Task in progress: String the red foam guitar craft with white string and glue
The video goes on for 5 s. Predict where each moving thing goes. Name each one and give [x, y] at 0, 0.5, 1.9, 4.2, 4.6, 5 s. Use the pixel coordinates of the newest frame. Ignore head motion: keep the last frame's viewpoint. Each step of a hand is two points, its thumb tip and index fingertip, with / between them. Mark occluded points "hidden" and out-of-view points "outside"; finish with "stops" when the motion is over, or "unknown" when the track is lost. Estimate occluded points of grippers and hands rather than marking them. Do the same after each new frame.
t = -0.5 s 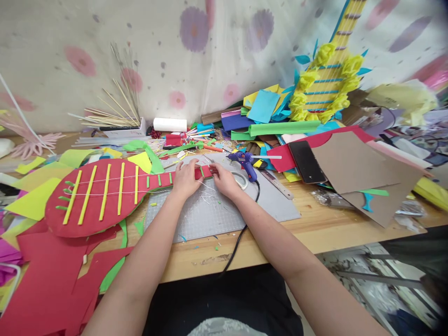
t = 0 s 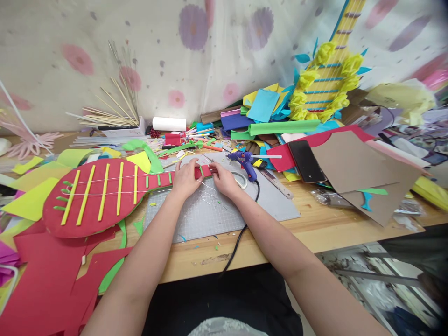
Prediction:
red foam guitar: [119, 190] [119, 191] [119, 191] [147, 186] stops
white string: [206, 186] [207, 186] [201, 182] [163, 175] stops
right hand: [215, 174]/[207, 166] [215, 174]/[207, 167] [199, 187]/[204, 176] [225, 172]/[227, 174] [233, 176]/[233, 177] [234, 177]/[233, 178]

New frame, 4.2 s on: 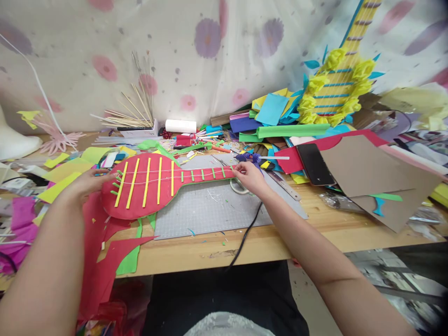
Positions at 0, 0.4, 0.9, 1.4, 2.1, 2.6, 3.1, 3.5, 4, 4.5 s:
white string: [175, 173] [177, 173] [177, 174] [177, 173] [181, 173] [197, 174] stops
right hand: [233, 171]/[235, 174] [241, 175]/[241, 177] [242, 177]/[241, 178] stops

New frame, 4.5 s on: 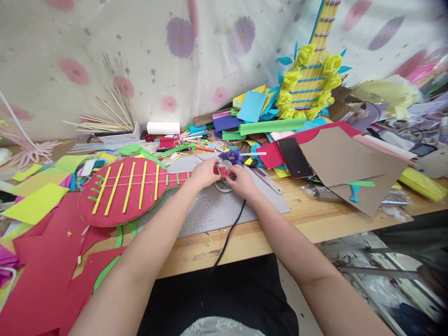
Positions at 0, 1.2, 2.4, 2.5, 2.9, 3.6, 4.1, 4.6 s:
red foam guitar: [142, 187] [142, 187] [126, 190] stops
white string: [183, 177] [183, 176] [165, 179] [164, 180] [163, 180] [164, 179] stops
left hand: [221, 176]/[220, 165] [221, 175]/[221, 164] [198, 176]/[198, 174] [197, 177]/[196, 175] [193, 173]/[194, 174] [199, 175]/[196, 171] [201, 174]/[200, 169] [201, 173]/[202, 169]
right hand: [226, 177]/[227, 178] [225, 169]/[223, 169] [215, 174]/[215, 174] [214, 174]/[214, 173] [211, 174]/[211, 174] [210, 171]/[210, 173] [203, 173]/[201, 174] [205, 159]/[201, 159]

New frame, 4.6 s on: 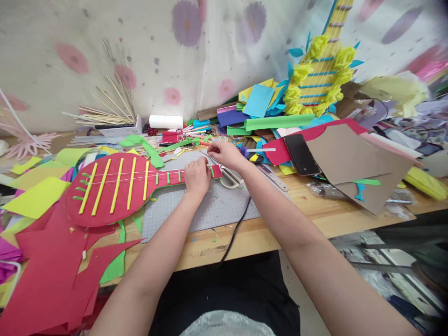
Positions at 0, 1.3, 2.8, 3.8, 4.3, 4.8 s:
right hand: [211, 154]/[207, 155] [213, 171]/[212, 172] [211, 168]/[207, 169] [211, 168]/[205, 166] [213, 171]/[211, 173] [211, 171]/[210, 173]

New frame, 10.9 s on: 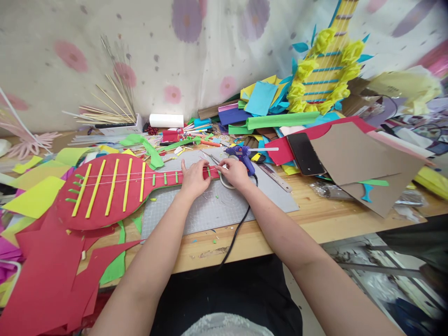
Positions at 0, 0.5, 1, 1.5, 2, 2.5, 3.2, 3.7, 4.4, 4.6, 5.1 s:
left hand: [211, 175]/[210, 165] [211, 175]/[210, 165] [211, 176]/[211, 167] [211, 176]/[212, 166] [204, 170]/[203, 171] [203, 171]/[203, 173] [204, 170]/[205, 169] [207, 172]/[206, 173] [206, 169]/[206, 172] [206, 170]/[206, 168] [212, 174]/[205, 166]
right hand: [216, 166]/[218, 168] [218, 167]/[219, 169] [218, 168]/[218, 169] [217, 168]/[219, 170] [217, 169]/[219, 170] [218, 168]/[219, 170] [219, 167]/[219, 169] [218, 168]/[219, 169] [217, 167]/[219, 169] [216, 167]/[218, 169] [206, 167]/[209, 172]

